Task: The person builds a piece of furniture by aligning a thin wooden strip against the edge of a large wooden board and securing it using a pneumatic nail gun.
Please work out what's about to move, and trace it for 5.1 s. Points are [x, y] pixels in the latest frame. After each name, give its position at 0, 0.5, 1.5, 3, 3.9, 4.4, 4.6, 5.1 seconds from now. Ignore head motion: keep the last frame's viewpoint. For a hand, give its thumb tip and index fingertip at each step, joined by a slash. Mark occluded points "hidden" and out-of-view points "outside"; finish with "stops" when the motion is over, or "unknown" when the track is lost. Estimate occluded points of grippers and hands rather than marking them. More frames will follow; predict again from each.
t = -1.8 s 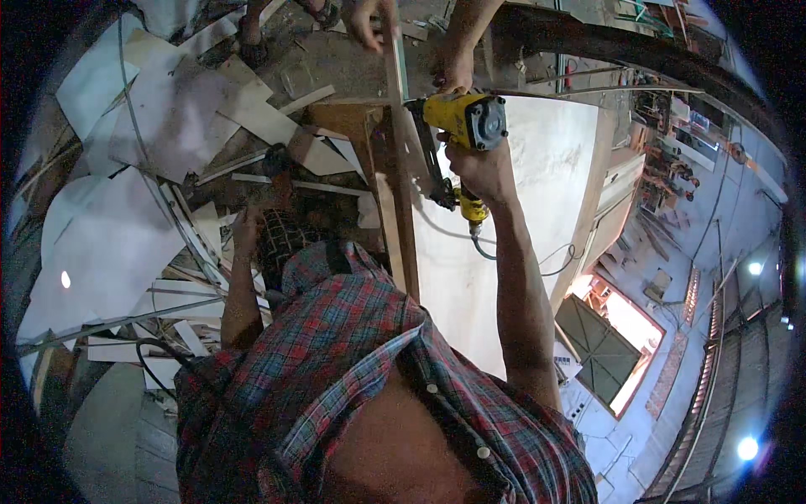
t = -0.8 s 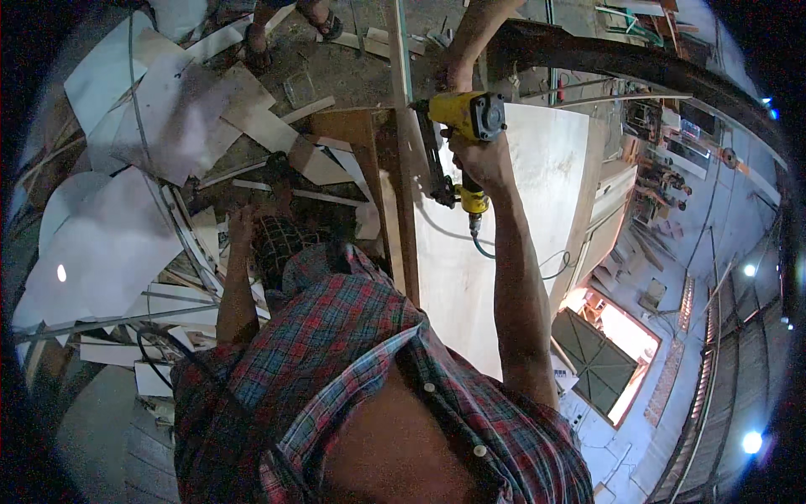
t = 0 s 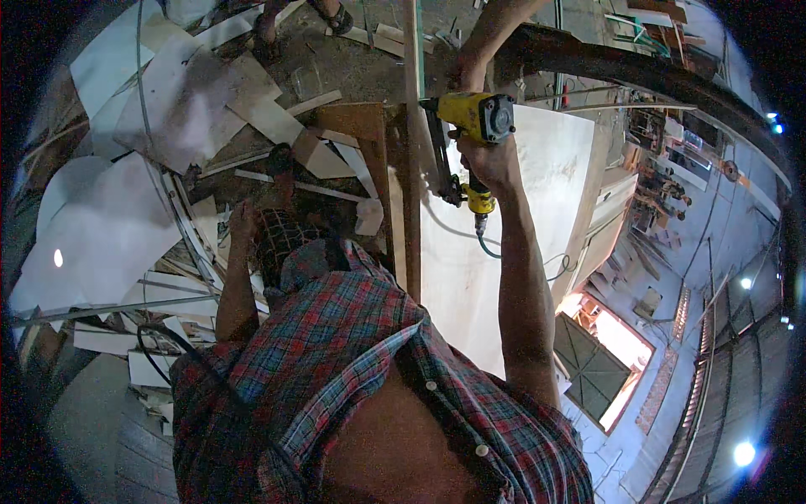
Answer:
yellow pneumatic nail gun: [463, 142] [457, 148] [454, 255] [436, 234] [432, 313] [432, 308] [432, 308] [442, 300]
left hand: [250, 196]/[250, 202] [240, 208]/[251, 208] [238, 232]/[243, 229] [249, 247]/[248, 242] [400, 199]/[417, 171] [387, 269]/[412, 253] [406, 302]/[408, 286] [430, 316]/[454, 298]
right hand: [458, 138]/[461, 130] [447, 139]/[453, 121] [454, 256]/[455, 243] [444, 233]/[445, 216] [426, 318]/[443, 310] [408, 343]/[428, 346] [369, 369]/[379, 372] [280, 368]/[277, 369]

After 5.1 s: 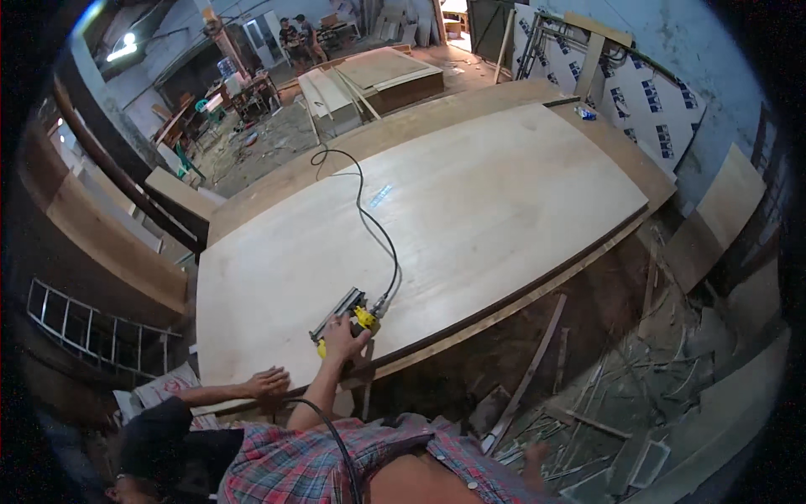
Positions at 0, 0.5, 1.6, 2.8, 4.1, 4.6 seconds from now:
left hand: [367, 330]/[344, 309] [366, 337]/[351, 318] [382, 346]/[356, 330] [312, 371]/[294, 383] [438, 473]/[446, 475] [345, 379]/[329, 372]
right hand: [529, 439]/[536, 438] [503, 411]/[508, 407] [418, 217]/[412, 201] [423, 243]/[417, 230] [387, 208]/[388, 195] [360, 333]/[329, 328]

